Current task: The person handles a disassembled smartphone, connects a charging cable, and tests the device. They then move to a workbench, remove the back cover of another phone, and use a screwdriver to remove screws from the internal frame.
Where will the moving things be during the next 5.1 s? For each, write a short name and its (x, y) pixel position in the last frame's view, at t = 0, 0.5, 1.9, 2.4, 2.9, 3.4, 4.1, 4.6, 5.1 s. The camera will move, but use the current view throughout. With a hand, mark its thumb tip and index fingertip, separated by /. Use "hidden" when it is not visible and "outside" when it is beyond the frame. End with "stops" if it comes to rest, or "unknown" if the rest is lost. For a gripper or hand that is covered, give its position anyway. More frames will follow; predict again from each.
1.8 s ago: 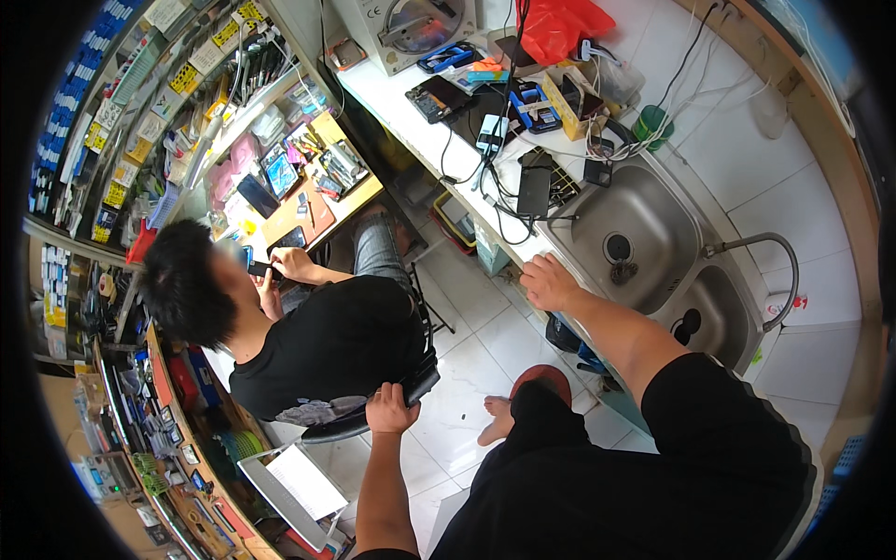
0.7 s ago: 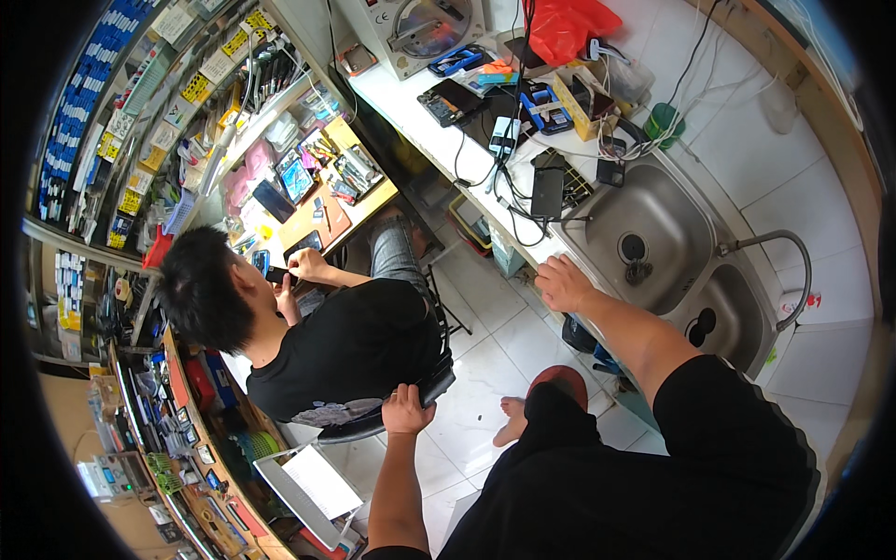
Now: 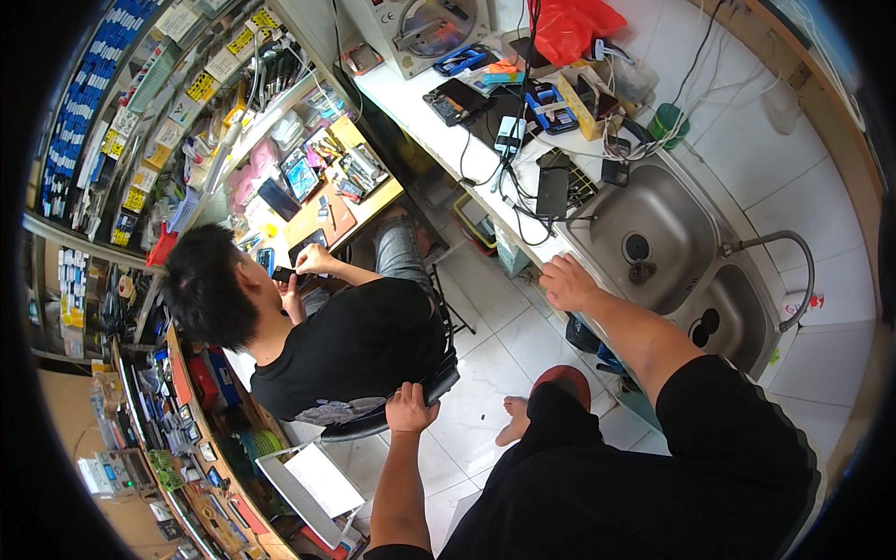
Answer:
right hand: (549, 295)/(549, 288) (554, 291)/(552, 284) (549, 295)/(546, 287) (548, 294)/(546, 287) (549, 295)/(547, 288) (549, 295)/(547, 288) (552, 289)/(551, 285) (549, 278)/(547, 273) (546, 342)/(544, 332)

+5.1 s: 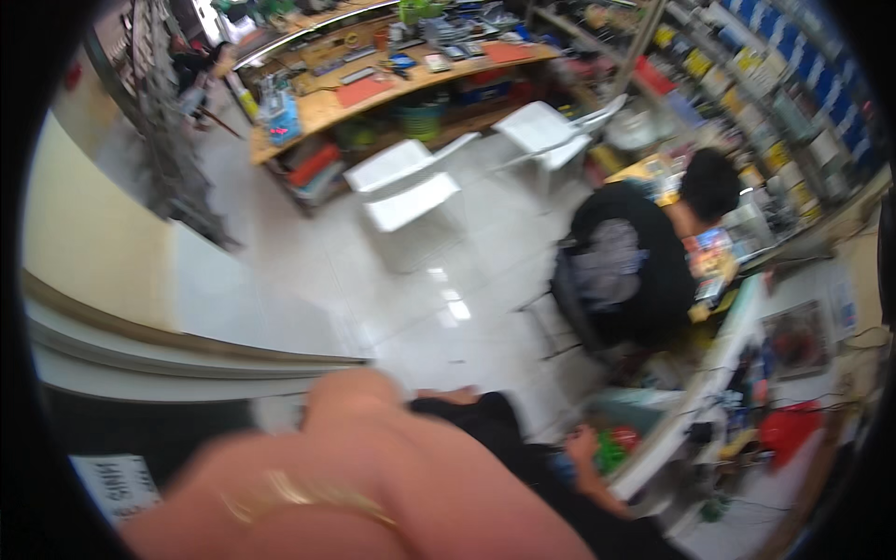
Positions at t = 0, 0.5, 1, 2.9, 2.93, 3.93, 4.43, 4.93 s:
silver-grey smartphone: hidden (270, 98) (270, 98) (270, 83) (270, 83) (293, 16) outside outside
right hand: (573, 434)/(578, 431) (565, 384)/(566, 384) (509, 328)/(509, 331) (433, 191)/(441, 192) (433, 192)/(442, 193) (381, 138)/(387, 144) (422, 66)/(418, 69) (542, 53)/(540, 59)

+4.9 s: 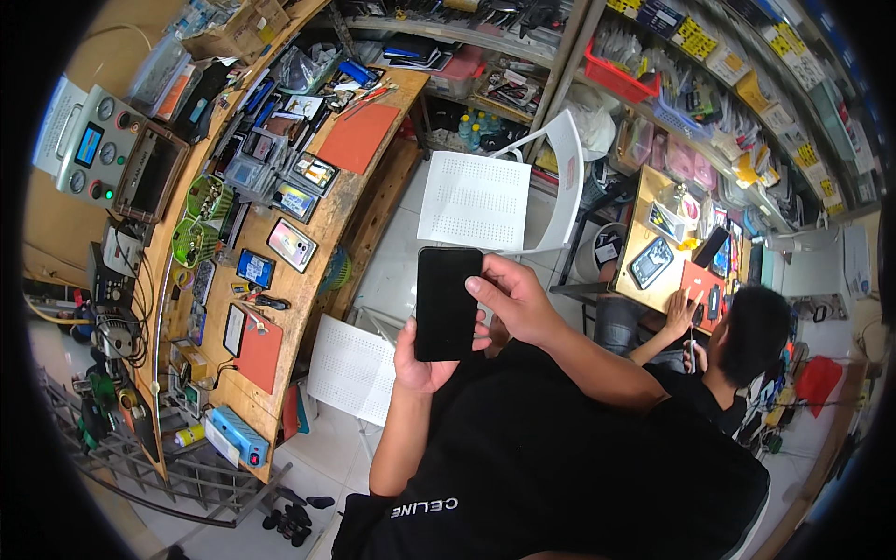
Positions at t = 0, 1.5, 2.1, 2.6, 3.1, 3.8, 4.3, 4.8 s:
silver-grey smartphone: (448, 304) (363, 139) (354, 143) (352, 150) (357, 153) (371, 147) stops
left hand: (399, 318)/(456, 290) (361, 232)/(369, 234) (422, 208)/(410, 208) (437, 219)/(424, 215) (419, 170)/(416, 170) (381, 150)/(366, 133) stops
right hand: (469, 286)/(470, 294) (363, 149)/(363, 130) (364, 154)/(348, 134) (370, 145)/(355, 126) (378, 143)/(358, 131) (397, 138)/(368, 114) stops

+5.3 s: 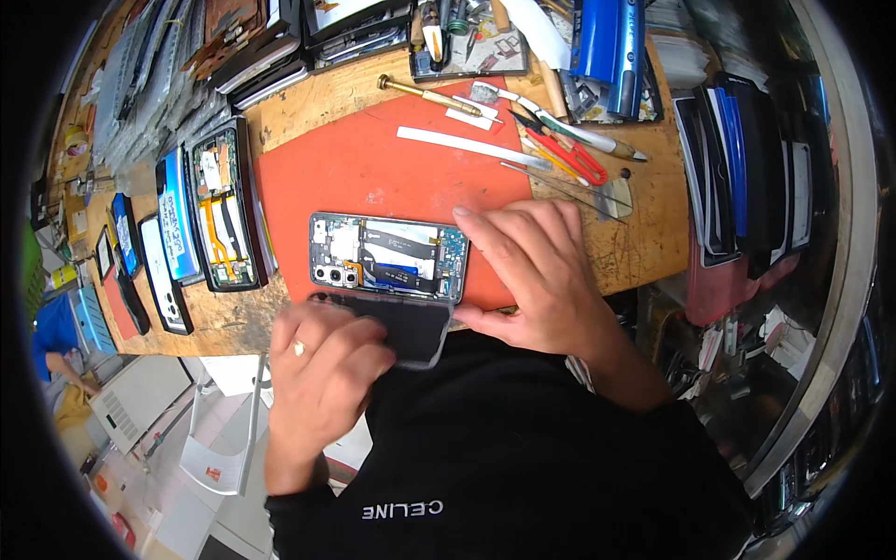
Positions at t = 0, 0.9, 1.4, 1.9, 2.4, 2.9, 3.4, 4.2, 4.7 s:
phone back cover: (385, 328) (260, 327) (275, 329) (277, 329) (266, 328) (380, 307) (397, 277) (386, 270) (378, 277)
left hand: (385, 356)/(385, 345) (289, 356)/(285, 366) (305, 358)/(301, 370) (311, 357)/(304, 371) (302, 352)/(301, 371) (422, 366)/(424, 379) (289, 273)/(301, 252) (352, 284)/(357, 257) (340, 288)/(351, 272)
right hand: (468, 312)/(465, 217) (490, 331)/(479, 289) (463, 366)/(453, 318) (464, 369)/(451, 318) (471, 367)/(460, 312) (460, 355)/(451, 329) (485, 315)/(475, 307) (475, 302)/(458, 286) (478, 302)/(460, 307)

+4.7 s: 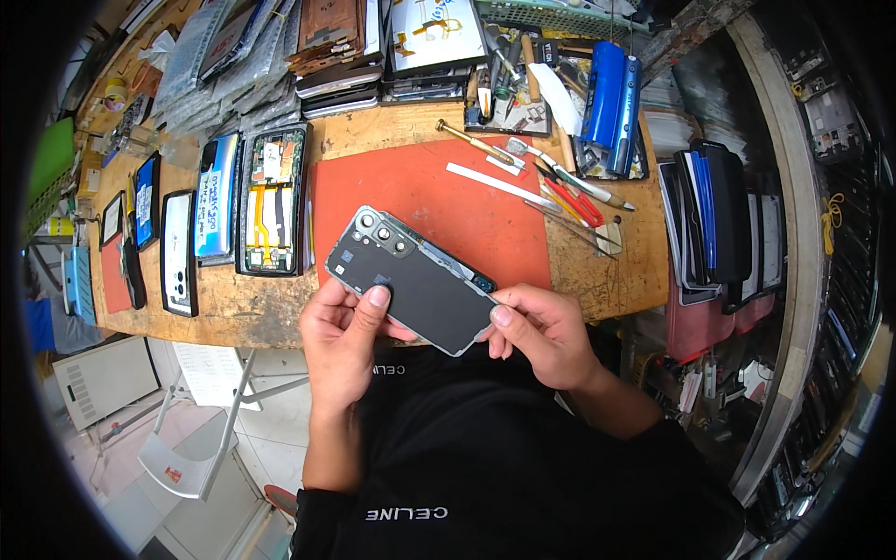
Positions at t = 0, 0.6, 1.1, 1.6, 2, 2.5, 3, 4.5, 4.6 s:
silver-grey smartphone: (441, 260) (441, 260) (419, 274) (406, 264) stops
phone back cover: (413, 281) (328, 306) (215, 308) (362, 271) (438, 262) (442, 279) (441, 282) (420, 312) (418, 311)
left hand: (379, 285)/(387, 276) (355, 313)/(323, 292) (230, 320)/(222, 301) (356, 308)/(357, 277) (341, 260)/(358, 244) (280, 236)/(299, 246) (337, 233)/(336, 244) (337, 298)/(328, 283) (325, 296)/(315, 287)
right hand: (498, 311)/(478, 317) (454, 353)/(438, 343) (502, 306)/(496, 274) (457, 349)/(454, 310) (499, 316)/(490, 312) (508, 326)/(500, 325) (508, 327)/(501, 329) (482, 354)/(484, 346) (484, 355)/(486, 345)

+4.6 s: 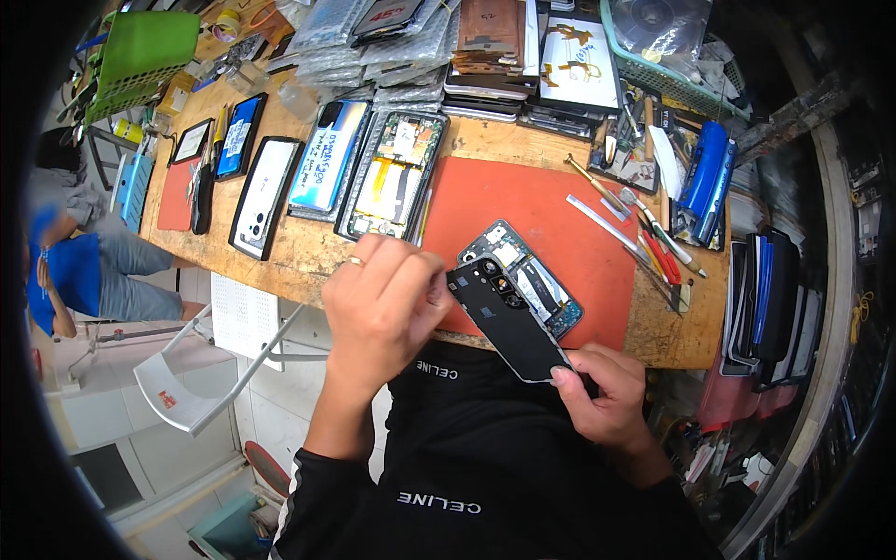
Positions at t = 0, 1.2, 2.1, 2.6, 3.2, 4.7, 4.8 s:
phone back cover: (508, 319) (532, 310) (577, 273) (588, 265) (590, 265) (576, 282) (576, 281)
left hand: (430, 280)/(429, 268) (456, 285)/(470, 273) (562, 347)/(548, 344) (570, 356)/(567, 346) (573, 354)/(564, 345) (564, 340)/(554, 341) (565, 341)/(558, 337)
right hand: (555, 373)/(562, 365) (587, 345)/(580, 344) (618, 318)/(608, 309) (614, 324)/(607, 312) (615, 319)/(614, 303) (605, 333)/(591, 327) (605, 333)/(589, 328)

